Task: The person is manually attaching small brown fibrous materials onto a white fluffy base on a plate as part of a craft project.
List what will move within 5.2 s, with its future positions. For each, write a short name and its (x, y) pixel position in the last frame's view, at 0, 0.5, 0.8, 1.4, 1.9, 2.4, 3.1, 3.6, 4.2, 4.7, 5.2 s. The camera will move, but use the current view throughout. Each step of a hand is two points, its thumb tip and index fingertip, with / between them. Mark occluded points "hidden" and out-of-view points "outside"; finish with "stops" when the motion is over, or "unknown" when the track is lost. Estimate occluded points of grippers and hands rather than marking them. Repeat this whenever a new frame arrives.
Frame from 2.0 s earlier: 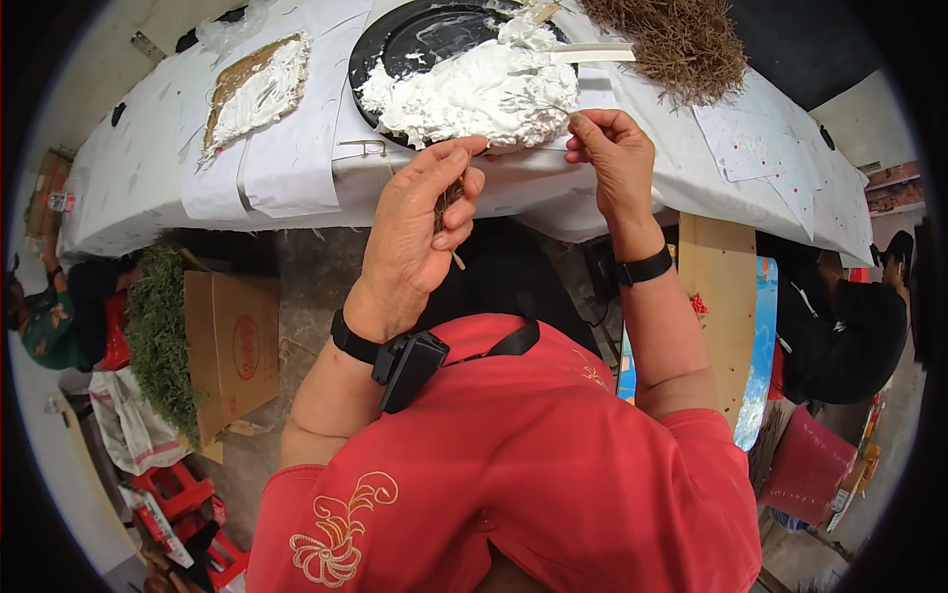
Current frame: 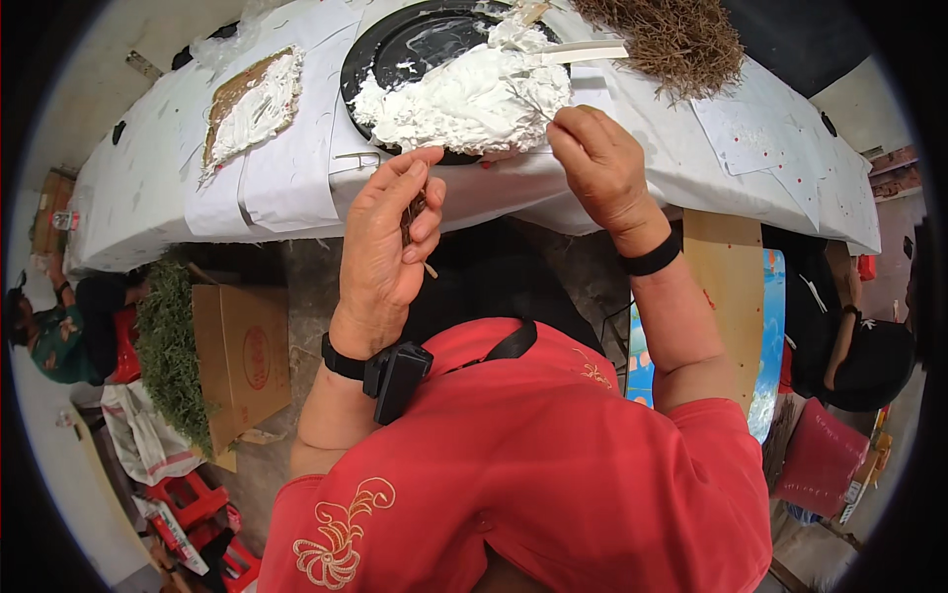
bunch of brown twigs: hidden (379, 207) (397, 214) (435, 227) (466, 239) (441, 268) (439, 232) (357, 235) (270, 293) (268, 298) hidden
small branched brown twig: (530, 102) (671, 88) (715, 89) (741, 145) (734, 178) (734, 178) hidden hidden hidden hidden hidden
small branched brown twig: hidden hidden hidden hidden hidden (479, 269) (480, 225) (549, 162) (547, 96) (561, 70) (538, 117)
right hand: (570, 141)/(559, 131) (581, 109)/(581, 100) (725, 105)/(731, 100) (748, 151)/(757, 151) (510, 230)/(498, 214) (529, 211)/(526, 218) (511, 247)/(501, 239) (584, 166)/(572, 150) (594, 99)/(588, 93) (605, 78)/(598, 69) (584, 122)/(579, 115)

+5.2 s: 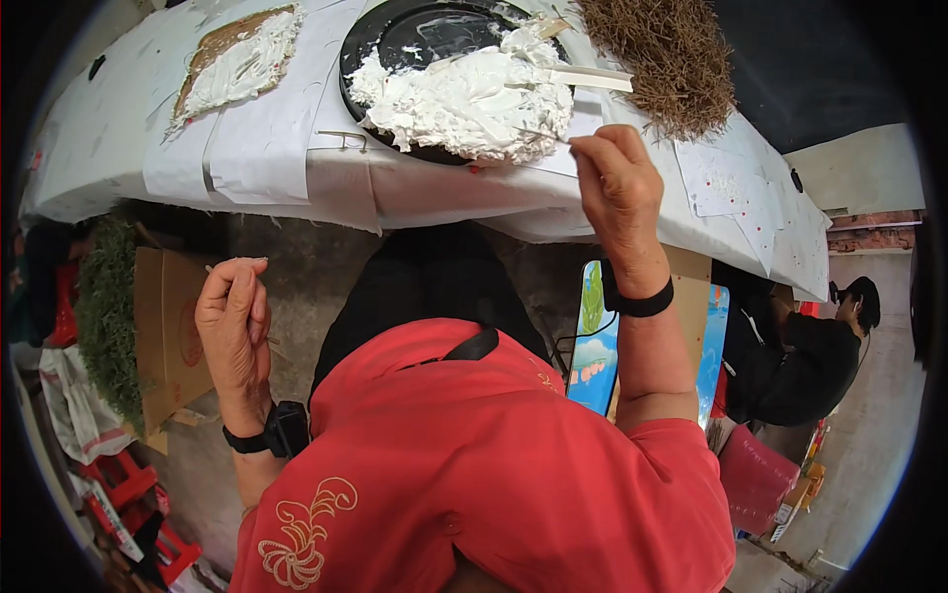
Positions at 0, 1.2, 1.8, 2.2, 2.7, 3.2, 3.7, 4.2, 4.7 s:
small branched brown twig: (538, 133) (512, 132) (521, 126) (545, 108) (522, 127) (549, 112) (532, 128) stops
right hand: (581, 148)/(579, 141) (553, 153)/(545, 145) (557, 137)/(563, 132) (579, 120)/(584, 115) (559, 147)/(561, 142) (581, 128)/(581, 127) (571, 132)/(571, 128) (579, 143)/(577, 134) (570, 150)/(574, 141)

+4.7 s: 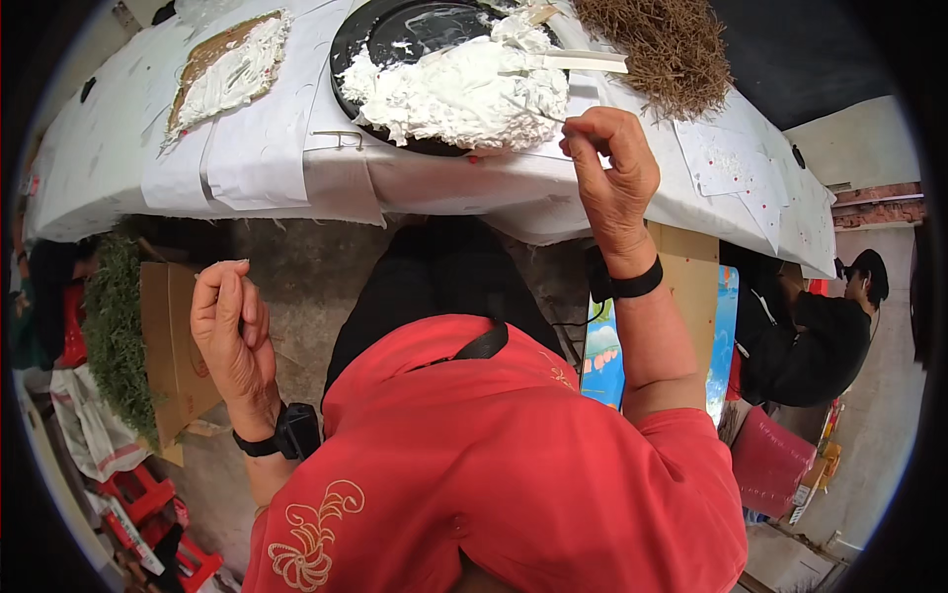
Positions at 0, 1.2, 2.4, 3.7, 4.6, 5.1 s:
small branched brown twig: (533, 113) (701, 156) (719, 172) stops
small branched brown twig: hidden hidden (493, 190) (546, 97) (545, 104) (551, 77)
left hand: (226, 273)/(241, 262) (495, 197)/(523, 171) (474, 228)/(486, 210) (240, 269)/(254, 263) (265, 276)/(276, 267) unknown
right hand: (573, 133)/(576, 123) (709, 169)/(710, 161) (503, 225)/(506, 218) (584, 135)/(577, 114) (578, 129)/(573, 116) (587, 116)/(586, 100)

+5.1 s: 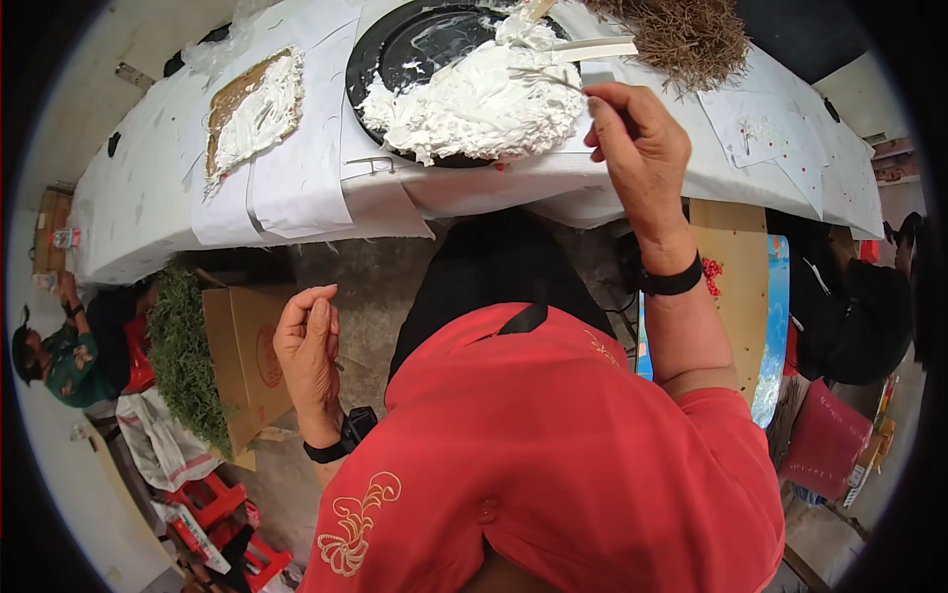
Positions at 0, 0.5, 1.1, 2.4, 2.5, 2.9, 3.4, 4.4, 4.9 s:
small branched brown twig: (551, 79) (551, 109) (535, 122) (531, 128) (534, 124) (535, 123) (532, 131) (541, 111) (542, 95)
right hand: (594, 112)/(589, 96) (586, 101)/(582, 90) (584, 127)/(576, 119) (576, 139)/(572, 132) (577, 138)/(573, 130) (588, 135)/(577, 129) (586, 157)/(562, 144) (592, 130)/(576, 122) (591, 131)/(590, 118)

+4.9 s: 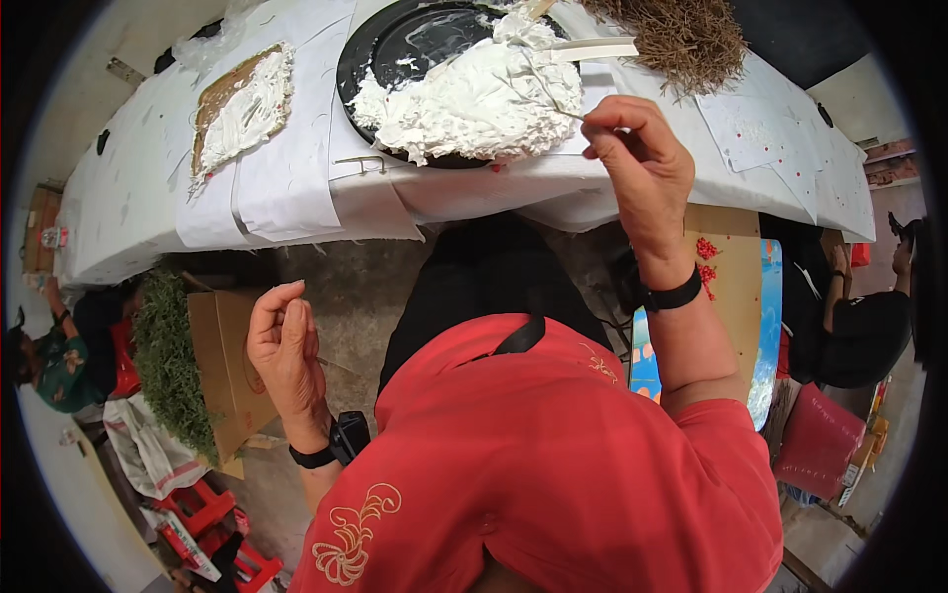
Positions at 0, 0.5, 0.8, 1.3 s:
small branched brown twig: (542, 93) (546, 116) (552, 122) (553, 113)
right hand: (592, 132)/(592, 118) (588, 129)/(585, 118) (608, 127)/(603, 117) (614, 139)/(598, 132)

